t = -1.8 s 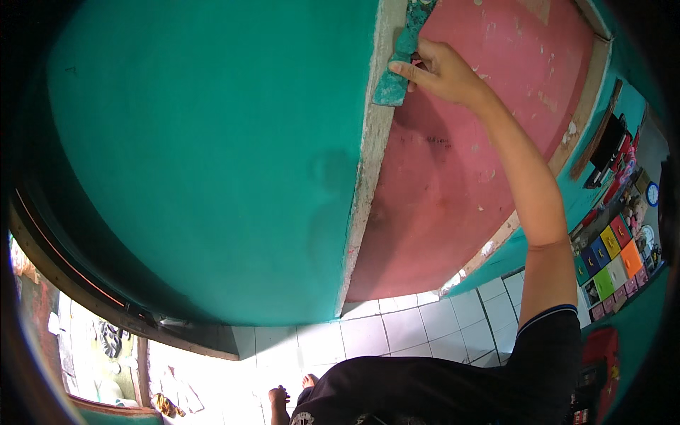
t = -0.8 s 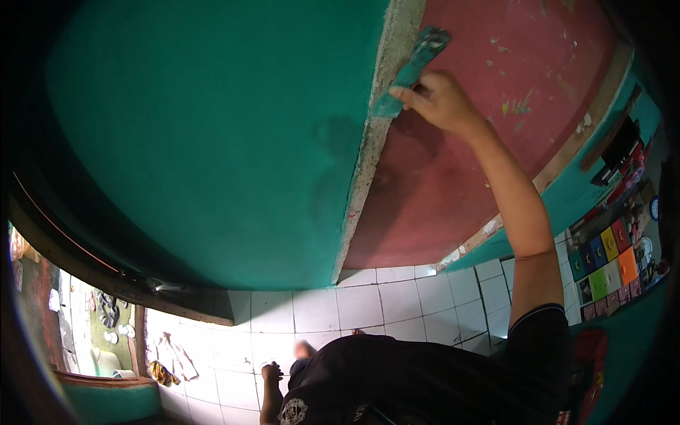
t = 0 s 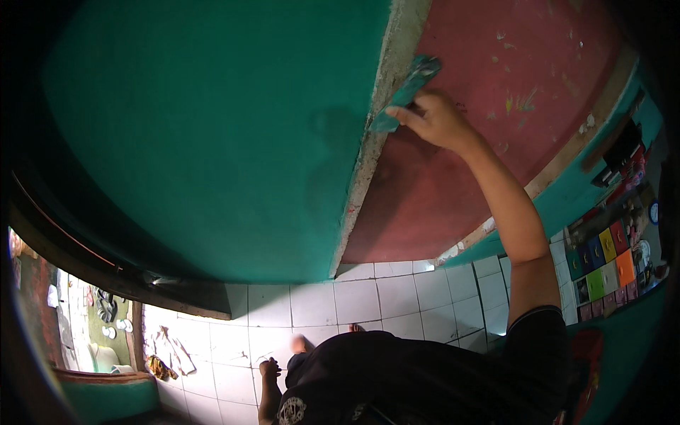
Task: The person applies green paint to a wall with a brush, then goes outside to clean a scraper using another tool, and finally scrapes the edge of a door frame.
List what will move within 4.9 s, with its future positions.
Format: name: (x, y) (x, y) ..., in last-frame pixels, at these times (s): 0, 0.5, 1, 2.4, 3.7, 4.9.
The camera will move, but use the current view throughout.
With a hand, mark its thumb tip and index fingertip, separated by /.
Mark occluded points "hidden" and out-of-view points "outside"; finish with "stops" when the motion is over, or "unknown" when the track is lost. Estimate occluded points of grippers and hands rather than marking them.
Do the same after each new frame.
green paint-covered scraper: (406, 92) (405, 88) (414, 70) (418, 54) (396, 94) (388, 119)
right hand: (393, 107)/(398, 104) (391, 105)/(393, 100) (396, 91)/(398, 91) (399, 74)/(401, 71) (383, 113)/(390, 109) (375, 135)/(379, 131)

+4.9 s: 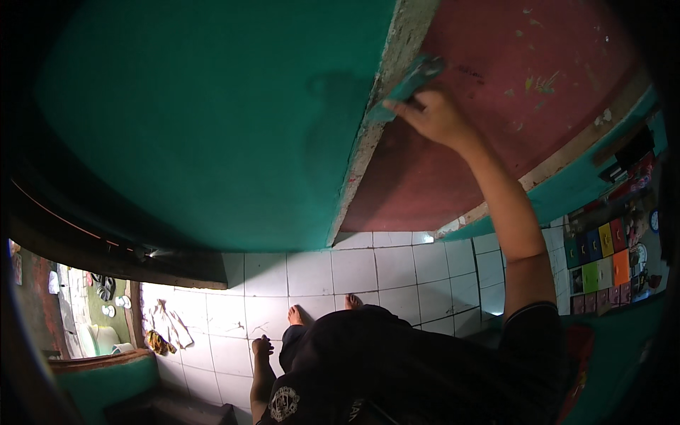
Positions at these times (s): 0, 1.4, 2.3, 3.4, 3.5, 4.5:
green paint-covered scraper: (407, 87) (418, 89) (365, 212) (376, 168) (375, 169) (361, 195)
left hand: (264, 332)/(269, 339) (265, 334)/(271, 340) (373, 238)/(380, 245) (379, 199)/(382, 209) (379, 201)/(381, 210) (365, 223)/(356, 205)
right hand: (392, 104)/(395, 100) (399, 102)/(403, 95) (374, 218)/(366, 205) (378, 147)/(362, 162) (377, 149)/(362, 164) (362, 175)/(355, 189)

